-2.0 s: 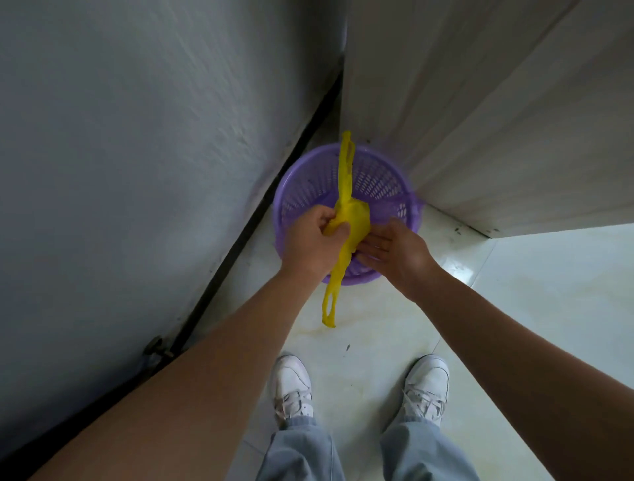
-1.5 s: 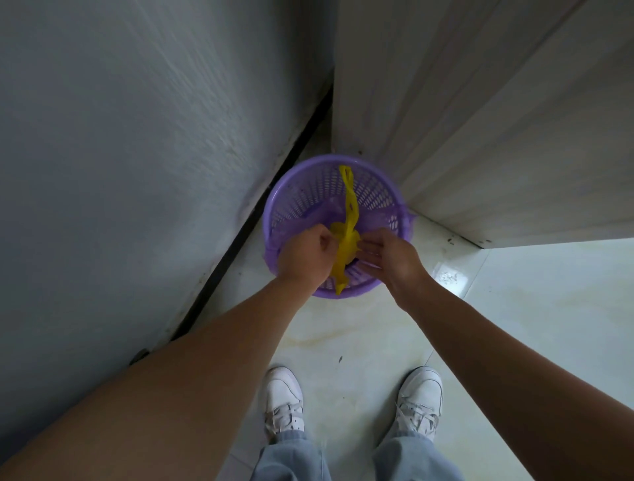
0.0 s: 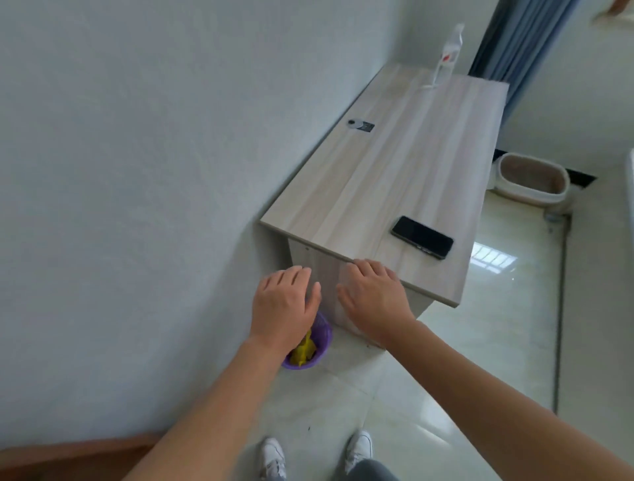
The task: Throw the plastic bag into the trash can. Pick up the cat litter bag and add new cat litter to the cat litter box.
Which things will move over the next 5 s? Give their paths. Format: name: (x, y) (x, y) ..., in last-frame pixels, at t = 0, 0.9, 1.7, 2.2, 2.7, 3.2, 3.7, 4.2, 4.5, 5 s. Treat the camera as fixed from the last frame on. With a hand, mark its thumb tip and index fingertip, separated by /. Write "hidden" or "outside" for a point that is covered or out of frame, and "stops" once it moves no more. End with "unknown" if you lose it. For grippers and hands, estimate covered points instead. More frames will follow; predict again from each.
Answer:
left hand: (313, 286)/(305, 277) (378, 316)/(372, 302) outside/(547, 436) outside/(592, 390) outside/(599, 286) outside/(630, 229) outside/(623, 185) outside outside outside/(619, 76)
right hand: (342, 286)/(352, 277) (418, 350)/(438, 339) outside outside outside outside outside outside outside outside

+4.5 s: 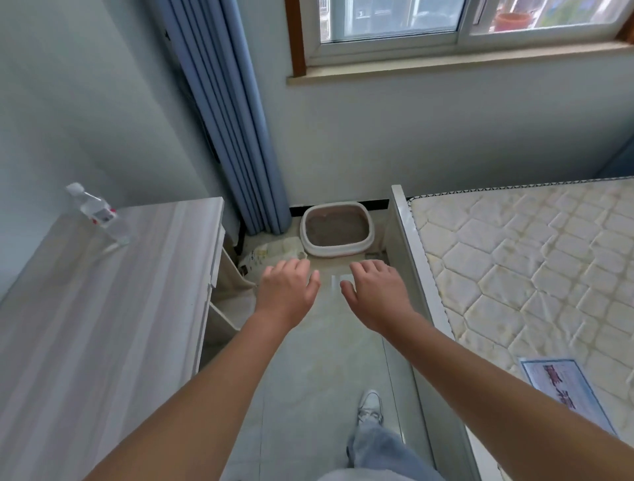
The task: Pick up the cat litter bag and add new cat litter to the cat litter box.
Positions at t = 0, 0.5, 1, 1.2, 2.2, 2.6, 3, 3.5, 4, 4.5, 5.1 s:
left hand: (313, 272)/(301, 275) (296, 190)/(288, 199) (284, 161)/(278, 170) (281, 163)/(276, 172) (308, 213)/(305, 216) (315, 217)/(312, 221) (318, 217)/(314, 220) (313, 223)/(307, 226) (306, 253)/(299, 244) (287, 241)/(287, 235) (299, 251)/(290, 246)
right hand: (346, 280)/(358, 281) (319, 194)/(327, 199) (302, 158)/(313, 167) (302, 163)/(312, 171) (323, 216)/(327, 219) (323, 217)/(327, 216) (328, 220)/(332, 221) (321, 219)/(324, 218) (312, 225)/(315, 228) (302, 229)/(305, 231) (298, 240)/(298, 238)

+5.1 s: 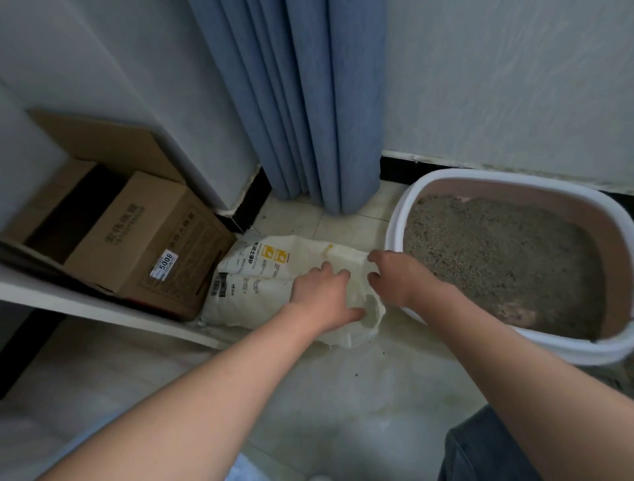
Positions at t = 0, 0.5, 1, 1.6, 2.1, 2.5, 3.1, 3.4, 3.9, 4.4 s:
white and yellow cat litter bag: (277, 288) (282, 282) (293, 263) (306, 269) (336, 277) (337, 263) (328, 263) (319, 247) (308, 239) (303, 244)
left hand: (362, 308)/(341, 278) (329, 242)/(321, 254) (278, 165)/(267, 197) (372, 246)/(350, 252) (370, 236)/(359, 228) (316, 209)/(329, 213) (331, 196)/(298, 155) (302, 222)/(269, 138) (246, 209)/(244, 206) (245, 218)/(234, 221)
right hand: (372, 270)/(373, 259) (377, 269)/(378, 258) (373, 266)/(385, 270) (376, 228)/(369, 247) (389, 181)/(389, 217) (390, 230)/(385, 207) (341, 230)/(349, 233) (328, 210)/(344, 227) (319, 249)/(328, 235) (331, 261)/(333, 250)

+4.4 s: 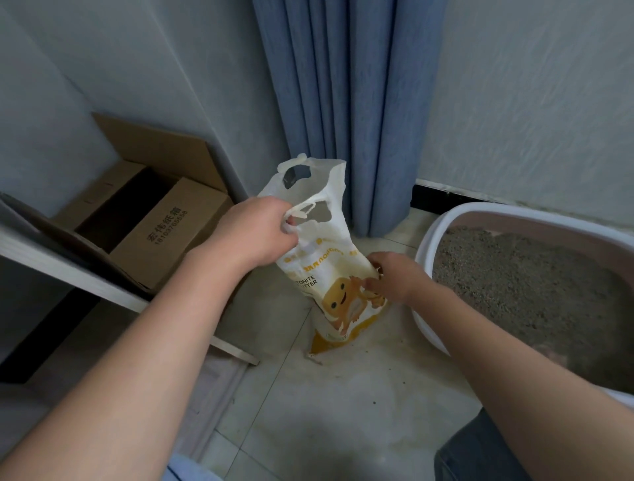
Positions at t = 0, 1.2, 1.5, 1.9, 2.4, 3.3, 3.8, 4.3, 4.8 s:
white and yellow cat litter bag: (325, 263) (297, 267) (303, 248) (356, 197) (501, 194) outside outside outside outside
left hand: (291, 231)/(282, 233) (314, 191)/(292, 211) (308, 170)/(282, 197) (312, 103)/(309, 133) (564, 106)/(452, 108) outside outside outside/(633, 268) (625, 259)/(620, 277)
right hand: (363, 282)/(364, 271) (345, 289)/(348, 270) (335, 279)/(335, 284) (400, 240)/(400, 256) (560, 235)/(564, 257) outside outside outside outside

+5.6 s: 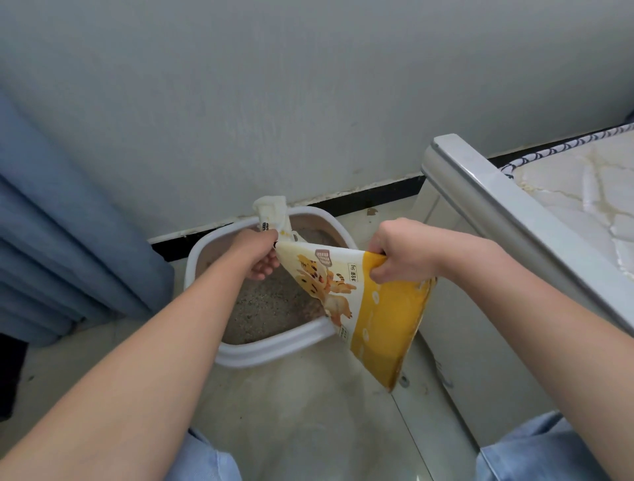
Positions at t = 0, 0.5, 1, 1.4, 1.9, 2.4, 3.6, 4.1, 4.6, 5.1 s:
white and yellow cat litter bag: (335, 281) (332, 283) (332, 281) (319, 282) (304, 290) (328, 289) (321, 287) (322, 289) (320, 279) (329, 278)
left hand: (273, 242)/(275, 256) (268, 246)/(273, 259) (268, 244)/(274, 257) (252, 246)/(258, 259) (237, 256)/(243, 269) (263, 250)/(268, 263) (285, 227)/(292, 245) (306, 228)/(315, 248) (269, 245)/(259, 235) (268, 212)/(271, 216)
right hand: (373, 273)/(383, 273) (366, 271)/(376, 269) (365, 267)/(378, 267) (353, 265)/(369, 265) (334, 272)/(351, 267) (355, 272)/(370, 270) (374, 287)/(398, 290) (331, 297)/(341, 286) (338, 268)/(354, 278) (354, 273)/(378, 281)

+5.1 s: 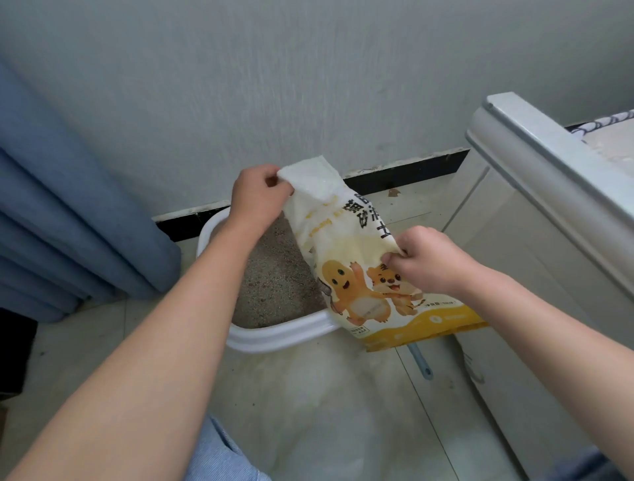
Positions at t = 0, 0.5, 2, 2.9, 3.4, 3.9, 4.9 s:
white and yellow cat litter bag: (357, 260) (379, 267) (389, 267) (389, 266) (392, 268) (371, 250) (293, 264)
left hand: (288, 184)/(291, 189) (346, 181)/(336, 190) (298, 214)/(327, 231) (318, 222)/(323, 227) (320, 224)/(325, 226) (284, 197)/(294, 198) (190, 200)/(200, 203)
right hand: (385, 254)/(414, 264) (380, 230)/(390, 237) (403, 241)/(399, 245) (416, 225)/(400, 216) (408, 211)/(409, 206) (402, 172)/(406, 180) (305, 174)/(314, 184)

